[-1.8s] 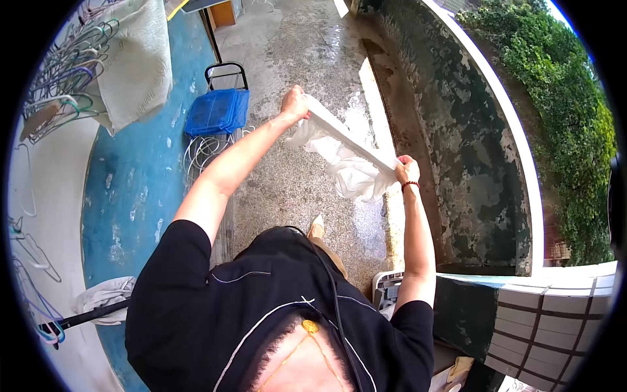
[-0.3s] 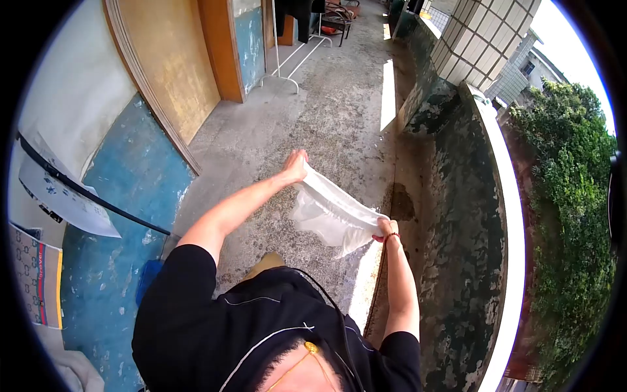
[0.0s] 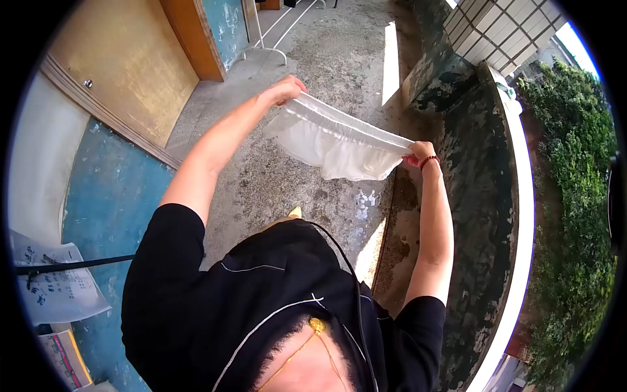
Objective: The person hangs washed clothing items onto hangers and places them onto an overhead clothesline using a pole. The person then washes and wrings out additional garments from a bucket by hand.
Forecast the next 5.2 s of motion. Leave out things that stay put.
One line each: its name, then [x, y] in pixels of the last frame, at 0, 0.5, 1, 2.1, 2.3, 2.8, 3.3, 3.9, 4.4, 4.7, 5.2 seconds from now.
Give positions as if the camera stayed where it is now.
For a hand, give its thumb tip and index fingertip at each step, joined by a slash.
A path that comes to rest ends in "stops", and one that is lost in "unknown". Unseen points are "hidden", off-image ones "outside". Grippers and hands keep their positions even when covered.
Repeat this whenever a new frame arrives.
white shorts: [338, 144] [371, 55] [358, 17] outside outside outside outside outside outside outside outside
left hand: [297, 92]/[303, 87] [338, 26]/[338, 29] [331, 2]/[332, 2] outside outside outside outside outside outside outside outside
right hand: [410, 144]/[406, 143] [407, 56]/[404, 56] [386, 17]/[384, 17] outside outside outside outside outside outside outside outside

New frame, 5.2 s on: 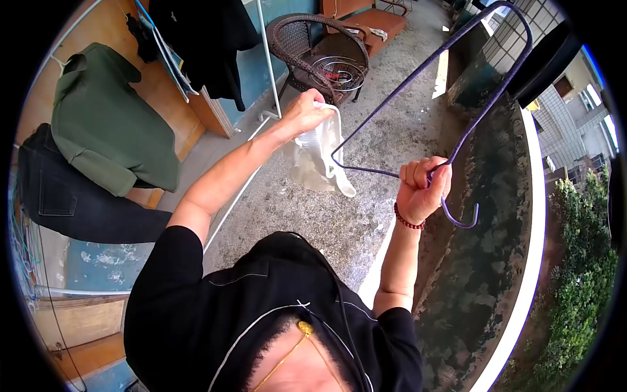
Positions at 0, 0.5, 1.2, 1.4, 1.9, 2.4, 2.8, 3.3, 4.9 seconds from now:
white shorts: [319, 157] [384, 150] [404, 111] [418, 95] [455, 63] [455, 61] [460, 34] [457, 21] outside
purple hanger: [436, 132] [411, 147] [431, 100] [446, 85] [469, 57] [467, 57] [471, 27] [473, 13] outside
left hand: [330, 113]/[320, 105] [387, 95]/[380, 94] [402, 70]/[396, 79] [388, 60]/[385, 69] [467, 79]/[461, 80] [462, 70]/[459, 68] [438, 53]/[436, 56] [433, 23]/[435, 25] outside
right hand: [447, 169]/[430, 169] [421, 166]/[415, 170] [433, 102]/[435, 111] [449, 86]/[449, 95] [468, 58]/[468, 60] [466, 56]/[465, 58] [474, 30]/[474, 32] [476, 14]/[476, 16] [342, 15]/[335, 13]

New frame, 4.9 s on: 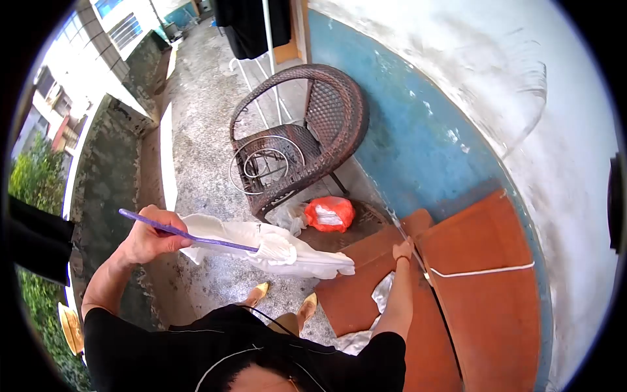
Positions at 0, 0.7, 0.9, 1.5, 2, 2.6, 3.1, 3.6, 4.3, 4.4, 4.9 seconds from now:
white shorts: [269, 249] [197, 212] [187, 206] [107, 233] [66, 235] [49, 155] [70, 81] hidden hidden hidden hidden
purple hanger: [191, 237] [160, 203] [156, 198] [113, 185] [69, 170] [50, 111] hidden hidden hidden hidden hidden
metal clothes pole with forked tip: [427, 277] [413, 269] [408, 267] [205, 210] [139, 220] [118, 121] [128, 57] [65, 54] hidden hidden hidden

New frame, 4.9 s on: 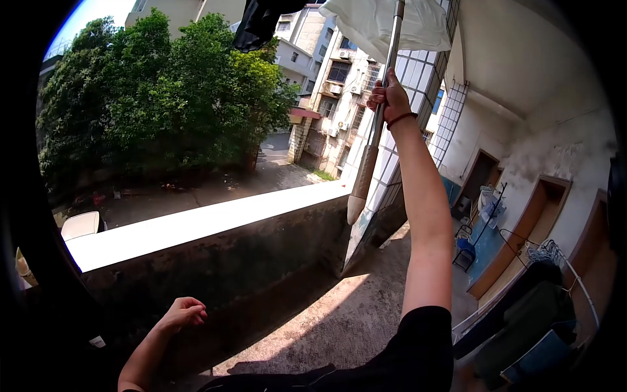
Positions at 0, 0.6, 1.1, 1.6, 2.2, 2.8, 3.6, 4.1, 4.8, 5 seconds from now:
white shorts: [382, 22] [364, 2] [370, 16] [388, 61] hidden hidden hidden hidden hidden hidden
metal clothes pole with forked tip: [388, 73] [421, 61] [420, 70] [403, 180] outside hidden hidden hidden hidden hidden
left hand: [202, 307]/[204, 309] [228, 322]/[229, 324] [218, 320]/[219, 323] [256, 331]/[256, 332] outside outside outside unknown
right hand: [392, 70]/[381, 86] [414, 50]/[414, 71] [414, 77]/[413, 97] [384, 229]/[380, 248] outside unknown

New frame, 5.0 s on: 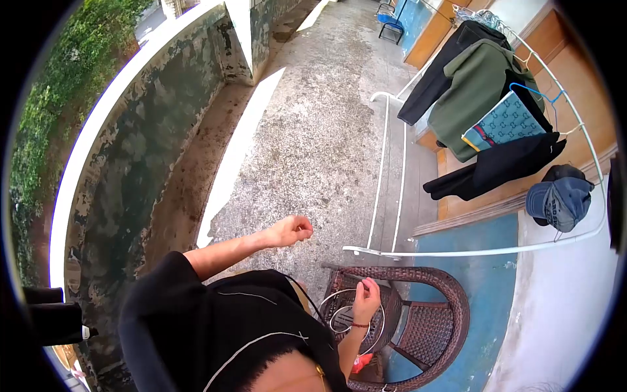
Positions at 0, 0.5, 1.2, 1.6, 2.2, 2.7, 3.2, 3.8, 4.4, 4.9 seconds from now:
left hand: [311, 234]/[310, 234] [324, 86]/[321, 89] [353, 10]/[351, 10] [362, 2]/[360, 2] outside outside outside outside outside outside
right hand: [362, 284]/[365, 281] [382, 126]/[385, 126] [389, 66]/[391, 70] [390, 42]/[390, 45] [383, 28]/[383, 30] [381, 3]/[382, 5] outside outside outside outside

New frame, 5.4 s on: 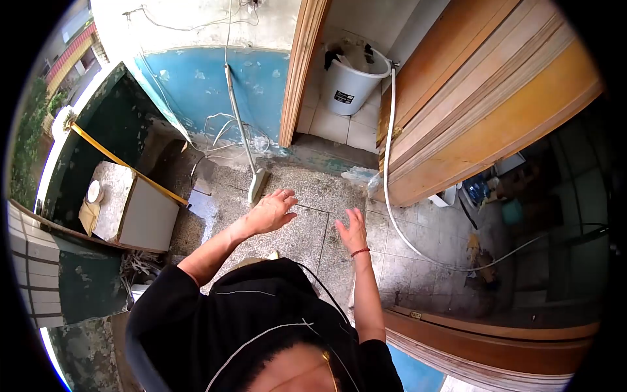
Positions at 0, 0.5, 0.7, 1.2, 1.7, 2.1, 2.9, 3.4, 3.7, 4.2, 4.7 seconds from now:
wet off-white garment: [353, 54] [353, 54] [353, 54] [357, 53] [357, 51] [366, 31] [385, 0] [375, 35] [360, 56] [360, 68] [382, 7]
left hand: [294, 216]/[297, 202] [364, 93]/[365, 88] [368, 76]/[367, 73] [356, 68]/[357, 69] [354, 66]/[352, 67] [375, 32]/[371, 34] outside [366, 21]/[367, 21] [355, 66]/[357, 65] [344, 74]/[343, 75] outside
right hand: [338, 222]/[349, 210] [374, 104]/[377, 101] [374, 79]/[377, 76] [366, 80]/[371, 70] [365, 78]/[370, 69] [368, 56]/[375, 57] outside/[405, 3] [393, 31]/[393, 33] [367, 64]/[368, 59] [364, 77]/[364, 78] outside

